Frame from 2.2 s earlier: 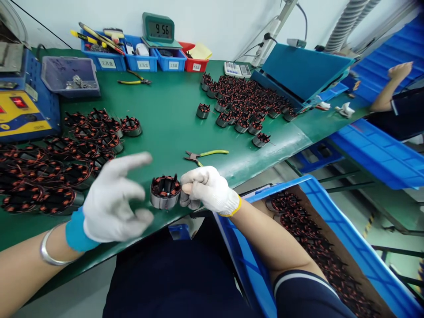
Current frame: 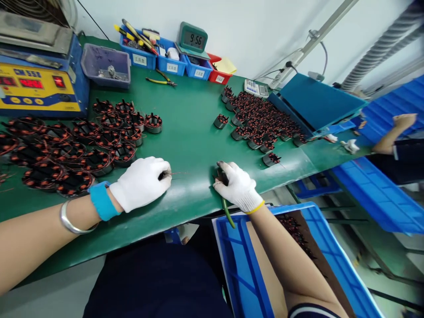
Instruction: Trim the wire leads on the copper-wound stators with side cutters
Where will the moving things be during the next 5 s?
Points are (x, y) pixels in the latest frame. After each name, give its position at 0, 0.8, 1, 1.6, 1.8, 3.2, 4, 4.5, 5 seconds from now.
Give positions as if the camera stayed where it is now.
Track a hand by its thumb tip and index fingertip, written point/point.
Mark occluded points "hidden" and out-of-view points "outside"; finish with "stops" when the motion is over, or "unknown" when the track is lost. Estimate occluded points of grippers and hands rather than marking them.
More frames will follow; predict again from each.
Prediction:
copper-wound stator: (161, 175) (161, 173) (160, 172) (162, 172) (161, 173) (211, 122) stops
copper-wound stator: (132, 137) (132, 137) (132, 137) (132, 137) (132, 137) (146, 150) (165, 183) (167, 174) (165, 176)
green-handled side cutters: (223, 187) (216, 174) (214, 170) (195, 202) (193, 198) (224, 168) (222, 173) stops
left hand: (169, 176)/(165, 179) (171, 175)/(168, 178) (172, 174)/(169, 177) (173, 172)/(171, 175) (173, 172)/(172, 175) (155, 161)/(147, 155) (171, 191)/(168, 149) (176, 181)/(165, 141) (174, 181)/(165, 149)
right hand: (216, 181)/(218, 164) (223, 191)/(223, 171) (220, 178)/(222, 170) (193, 214)/(181, 197) (190, 206)/(184, 195) (210, 179)/(219, 157) (174, 194)/(176, 170) (182, 174)/(187, 183) (186, 180)/(191, 187)

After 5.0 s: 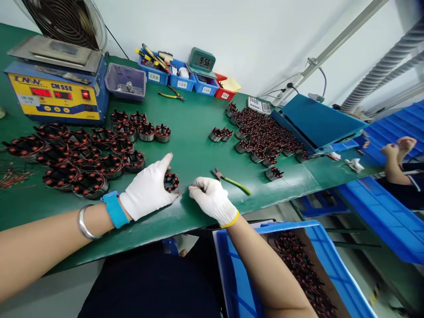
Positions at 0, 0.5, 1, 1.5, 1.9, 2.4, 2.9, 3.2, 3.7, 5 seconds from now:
copper-wound stator: (170, 183) (172, 189) (173, 191) (173, 192) (175, 193) (173, 192) (175, 193) (174, 193) stops
left hand: (179, 189)/(173, 158) (171, 192)/(179, 180) (174, 196)/(181, 180) (173, 196)/(180, 181) (172, 195)/(180, 182) (174, 197)/(182, 181) (172, 195)/(181, 182) (173, 195)/(177, 179) stops
right hand: (190, 188)/(195, 196) (175, 205)/(181, 206) (177, 200)/(181, 202) (174, 202)/(180, 204) (174, 200)/(179, 201) (172, 198)/(177, 199) (174, 199)/(180, 199) (173, 203)/(182, 205) (191, 199)/(197, 204) (185, 204)/(181, 198)

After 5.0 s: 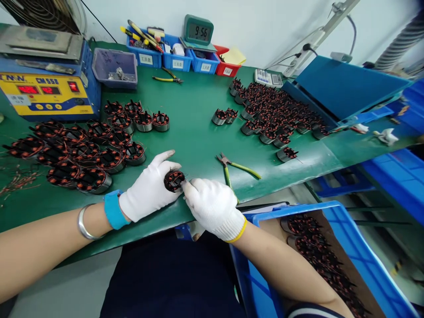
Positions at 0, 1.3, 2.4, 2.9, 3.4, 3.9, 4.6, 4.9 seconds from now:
copper-wound stator: (174, 181) (173, 183) (171, 183) (172, 185) (175, 186) (185, 183) (184, 190) (184, 190)
left hand: (180, 185)/(179, 167) (178, 191)/(180, 167) (176, 191)/(177, 167) (175, 192)/(177, 168) (177, 194)/(181, 171) (186, 198)/(181, 173) (178, 204)/(177, 195) (179, 209)/(186, 188)
right hand: (189, 193)/(185, 188) (184, 190)/(186, 189) (182, 189)/(181, 189) (184, 194)/(184, 191) (186, 189)/(183, 189) (191, 190)/(193, 188) (189, 198)/(190, 196) (189, 198)/(192, 196)

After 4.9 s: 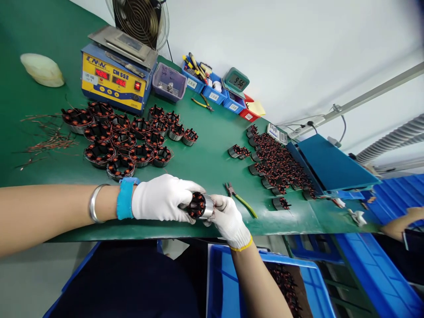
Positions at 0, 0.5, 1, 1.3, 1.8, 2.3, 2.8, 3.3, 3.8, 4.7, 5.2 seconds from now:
copper-wound stator: (201, 206) (201, 205) (202, 205) (202, 205) (197, 202) (199, 197) (203, 198) (200, 201) (201, 201) (189, 201) (186, 198)
left hand: (196, 221)/(204, 204) (198, 216)/(209, 186) (199, 214)/(207, 197) (198, 210)/(204, 199) (198, 208)/(203, 196) (203, 209)/(203, 192) (195, 202)/(204, 201) (187, 200)/(195, 202) (191, 223)/(203, 195) (195, 210)/(207, 173) (190, 208)/(200, 170)
right hand: (203, 214)/(204, 213) (206, 215)/(206, 213) (208, 213)/(211, 215) (208, 211)/(211, 213) (196, 208)/(193, 202) (191, 215)/(195, 211) (195, 221)/(192, 210) (194, 224)/(193, 214) (198, 214)/(196, 209) (200, 208)/(195, 204) (208, 197)/(205, 196)

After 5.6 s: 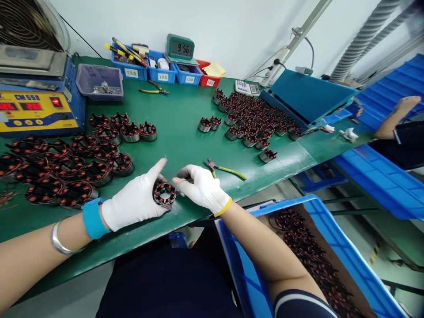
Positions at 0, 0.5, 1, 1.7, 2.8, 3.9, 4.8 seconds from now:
copper-wound stator: (164, 193) (165, 195) (163, 194) (162, 198) (165, 200) (176, 201) (166, 199)
left hand: (170, 202)/(165, 157) (168, 203)/(172, 164) (170, 206)/(167, 187) (167, 200)/(168, 199) (171, 200)/(170, 202) unknown
right hand: (174, 182)/(177, 179) (193, 189)/(195, 189) (173, 200)/(174, 198) (192, 195)/(191, 198) (171, 206)/(179, 205) (187, 194)/(187, 201) (180, 197)/(180, 206)

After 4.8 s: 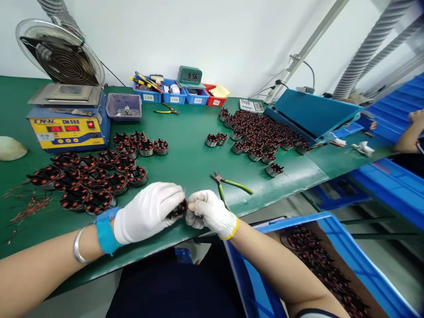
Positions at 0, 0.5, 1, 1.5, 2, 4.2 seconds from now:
copper-wound stator: (176, 209) (166, 206) (160, 198) (164, 197) (163, 197) (245, 140)
green-handled side cutters: (226, 186) (226, 186) (220, 188) (220, 185) (191, 222) (231, 193)
left hand: (177, 214)/(184, 197) (171, 212)/(172, 195) (170, 198)/(168, 201) (173, 194)/(170, 198) (172, 194)/(171, 197) (179, 207)/(177, 168)
right hand: (189, 208)/(189, 217) (201, 203)/(199, 201) (227, 204)/(227, 181) (218, 198)/(218, 172) (192, 229)/(178, 212) (226, 182)/(240, 162)

